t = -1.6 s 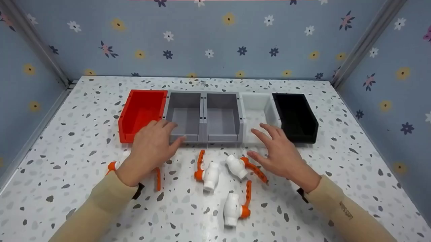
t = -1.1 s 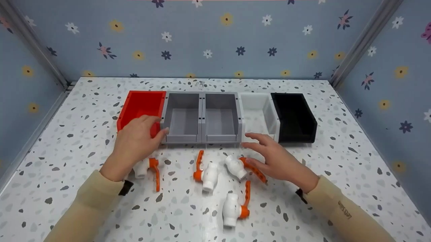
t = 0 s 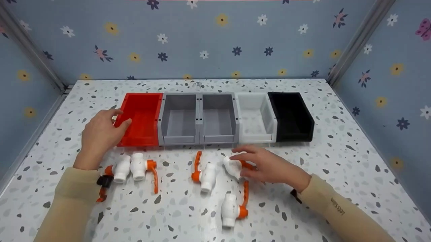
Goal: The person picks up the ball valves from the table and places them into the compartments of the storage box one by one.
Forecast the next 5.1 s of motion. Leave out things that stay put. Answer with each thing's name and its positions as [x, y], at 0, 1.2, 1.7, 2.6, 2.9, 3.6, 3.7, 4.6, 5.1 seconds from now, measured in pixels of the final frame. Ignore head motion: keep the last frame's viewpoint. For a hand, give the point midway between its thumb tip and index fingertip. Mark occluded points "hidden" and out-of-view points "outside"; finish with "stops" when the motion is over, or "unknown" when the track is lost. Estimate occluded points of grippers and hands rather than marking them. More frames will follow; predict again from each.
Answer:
white ball valve with orange handle: [234, 167] [235, 168] [235, 168] [238, 162] [240, 157] [251, 145] [252, 143] [269, 129] [280, 121]
right hand: [230, 164] [228, 170] [227, 170] [229, 164] [234, 159] [243, 147] [244, 145] [260, 130] [272, 121]

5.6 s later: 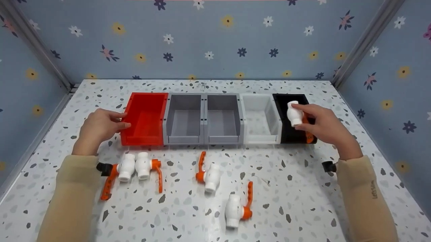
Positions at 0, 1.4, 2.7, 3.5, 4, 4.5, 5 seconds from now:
white ball valve with orange handle: [297, 114] [291, 110] [289, 116] stops
right hand: [288, 114] [281, 108] [277, 113] [277, 115] [278, 115] [279, 111] [278, 106]

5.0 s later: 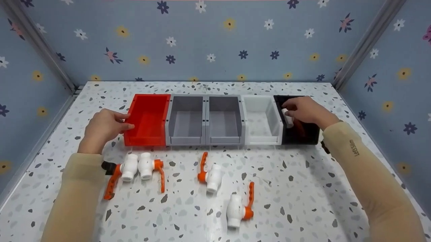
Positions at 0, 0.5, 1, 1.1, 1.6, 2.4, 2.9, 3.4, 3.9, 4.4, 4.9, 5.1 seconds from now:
right hand: [279, 107] [281, 110] [277, 117] [277, 118] [275, 124] [270, 134] [260, 145] [250, 156] [242, 166] [236, 180] [231, 195] [230, 201]

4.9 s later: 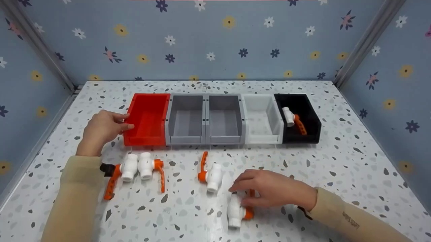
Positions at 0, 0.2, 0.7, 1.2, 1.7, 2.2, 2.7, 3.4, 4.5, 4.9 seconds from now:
white ball valve with orange handle: [238, 211] [238, 211] [238, 211] [236, 212] [236, 212] [237, 212] [237, 209] [238, 205] [243, 171] [248, 155]
right hand: [231, 195] [230, 201] [230, 209] [229, 210] [230, 210] [231, 210] [231, 207] [232, 201] [238, 168] [242, 154]

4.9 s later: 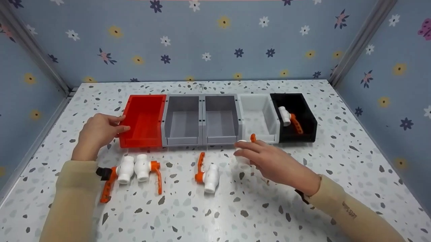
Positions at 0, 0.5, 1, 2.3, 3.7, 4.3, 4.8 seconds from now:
white ball valve with orange handle: [244, 155] [250, 145] [255, 134] [255, 122] [254, 118] [252, 117] [253, 120]
right hand: [238, 155] [244, 145] [249, 134] [249, 119] [246, 116] [246, 115] [246, 119]

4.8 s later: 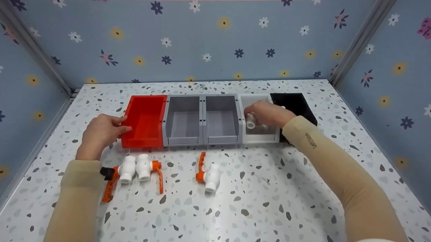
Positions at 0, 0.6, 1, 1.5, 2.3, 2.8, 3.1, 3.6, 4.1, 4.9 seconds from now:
right hand: [246, 118] [245, 118] [246, 119] [243, 113] [242, 111] [239, 122] [234, 130] [223, 142] [214, 162] [208, 182]

